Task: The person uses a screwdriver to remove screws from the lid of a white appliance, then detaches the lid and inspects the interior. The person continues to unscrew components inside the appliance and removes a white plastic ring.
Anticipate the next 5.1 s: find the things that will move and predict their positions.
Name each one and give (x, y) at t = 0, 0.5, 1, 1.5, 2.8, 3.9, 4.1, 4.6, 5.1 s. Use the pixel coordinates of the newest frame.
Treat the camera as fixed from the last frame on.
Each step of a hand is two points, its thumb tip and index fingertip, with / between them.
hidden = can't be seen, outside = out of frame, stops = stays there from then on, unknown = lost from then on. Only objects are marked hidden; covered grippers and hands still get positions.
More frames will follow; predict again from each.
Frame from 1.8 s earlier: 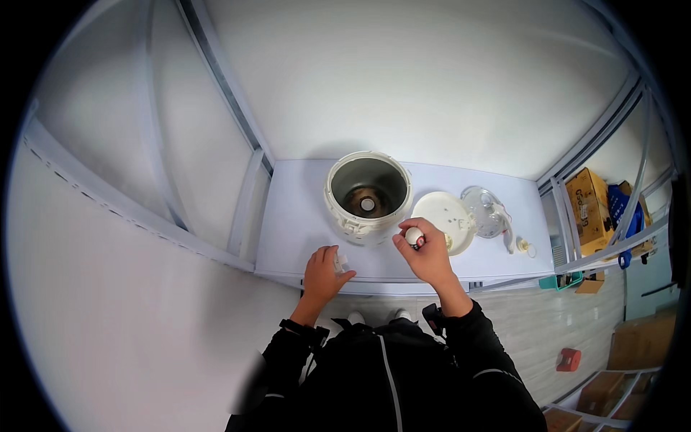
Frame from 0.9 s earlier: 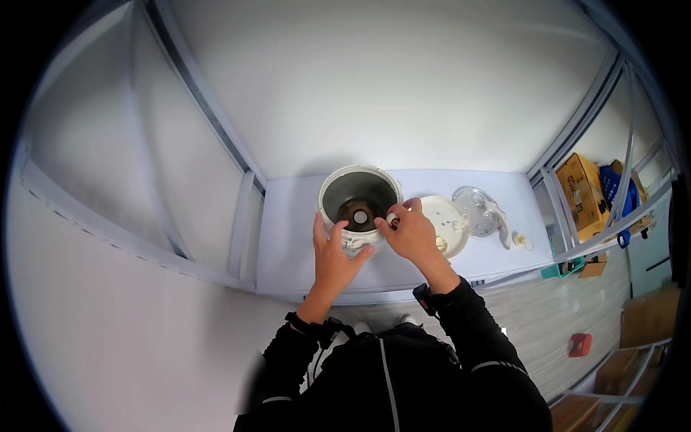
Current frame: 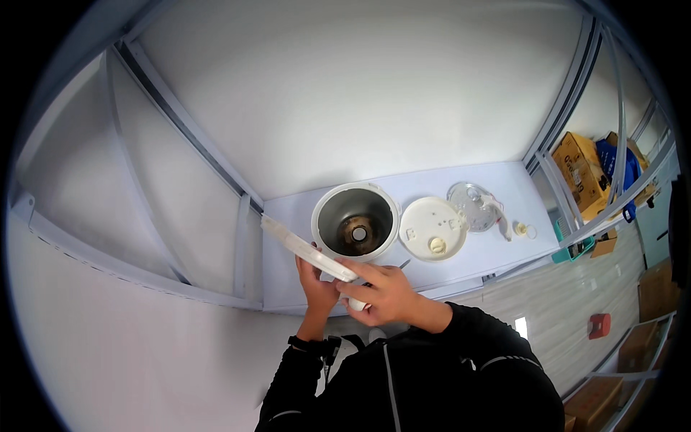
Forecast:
screwdriver with stars-and-stripes handle: (361, 302) (344, 313) (389, 269) (404, 262) (436, 236) (386, 222) (385, 220) stops
white rice cooker body: (355, 224) (355, 224) (355, 224) (355, 224) (355, 224) (336, 220) (338, 217) (340, 210) (340, 210)
white plastic ring: (309, 249) (303, 240) (358, 219) (367, 229) (358, 224) (353, 232) stops
left hand: (345, 267)/(317, 246) (341, 257)/(311, 235) (353, 269)/(313, 233) (352, 260)/(323, 237) (346, 256)/(335, 248) (360, 275)/(327, 241) (364, 277)/(329, 246) (362, 281)/(328, 248) (363, 283)/(328, 250)
right hand: (351, 297)/(343, 286) (343, 311)/(320, 295) (376, 269)/(375, 240) (388, 264)/(399, 245) (428, 243)/(427, 214) (383, 234)/(383, 208) (384, 231)/(384, 206) (383, 230)/(387, 205) (380, 227)/(384, 201)

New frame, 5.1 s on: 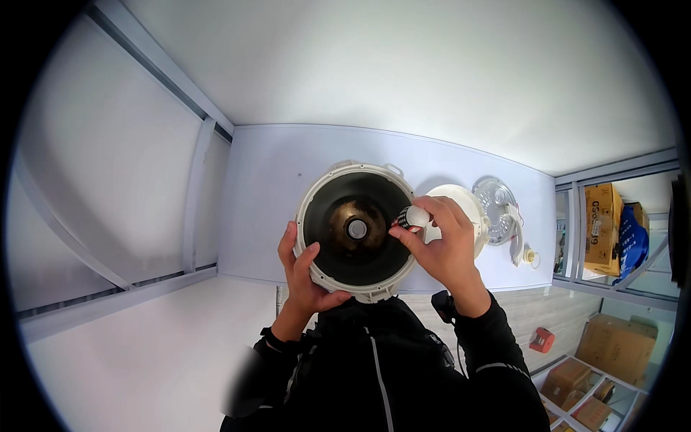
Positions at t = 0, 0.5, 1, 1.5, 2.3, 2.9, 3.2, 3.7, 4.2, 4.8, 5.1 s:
screwdriver with stars-and-stripes handle: (406, 219) (409, 213) (395, 185) (367, 181) (335, 231) (357, 258) (381, 255) (452, 211) (514, 230) (509, 252) (513, 254)
white rice cooker body: (356, 229) (357, 229) (360, 230) (362, 229) (362, 229) (363, 229) (361, 228) (362, 229) (351, 199) (338, 156) (350, 180)
white plastic ring: (356, 229) (355, 229) (357, 229) (357, 228) (356, 228) (358, 229) (358, 228) (360, 230) (332, 191) (329, 234) (259, 183)
left hand: (351, 296)/(314, 241) (351, 296)/(316, 242) (352, 296)/(318, 241) (355, 298)/(321, 243) (357, 299)/(318, 242) (355, 298)/(316, 240) (354, 297)/(317, 240) (375, 300)/(374, 276) (363, 249)/(329, 245) (268, 174)/(302, 154) (260, 192)/(287, 165)
right hand: (395, 230)/(416, 200) (403, 223)/(422, 195) (392, 193)/(410, 161) (365, 192)/(379, 162) (345, 242)/(339, 211) (368, 272)/(359, 246) (388, 268)/(380, 241) (479, 213)/(506, 181) (549, 256)/(567, 234) (551, 276)/(566, 253) (555, 278)/(569, 254)

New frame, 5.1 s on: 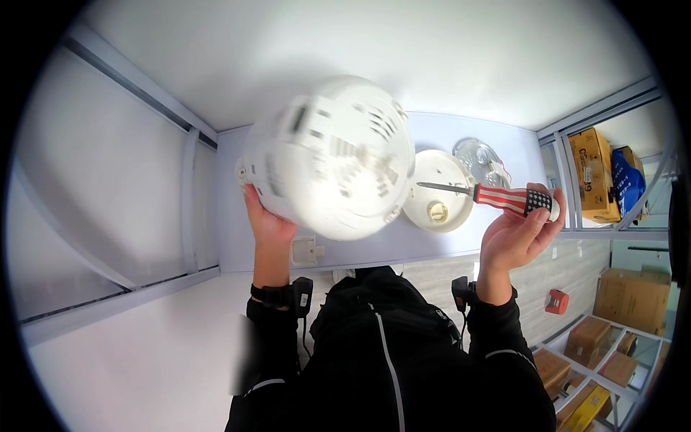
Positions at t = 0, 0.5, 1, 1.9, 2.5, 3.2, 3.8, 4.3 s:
screwdriver with stars-and-stripes handle: (497, 198) (503, 229) (485, 223) (361, 193) (355, 191) (356, 191) (381, 188) (434, 218)
white rice cooker body: (329, 159) (339, 187) (348, 200) (344, 200) (344, 199) (346, 199) stops
white plastic ring: (245, 173) (338, 185) (348, 199) (345, 199) (344, 199) (345, 198) (346, 197) (347, 192)
left hand: (248, 182)/(270, 155) (358, 251)/(326, 248) (357, 260)/(341, 254) (336, 226)/(332, 219) (323, 233)/(317, 240) (325, 233)/(318, 240) (309, 236)/(287, 194) (305, 239)/(284, 203)
right hand: (544, 212)/(555, 189) (559, 229)/(566, 196) (536, 220)/(540, 183) (361, 204)/(370, 170) (354, 201)/(360, 169) (356, 199)/(364, 168) (399, 198)/(422, 167) (458, 232)/(491, 211)

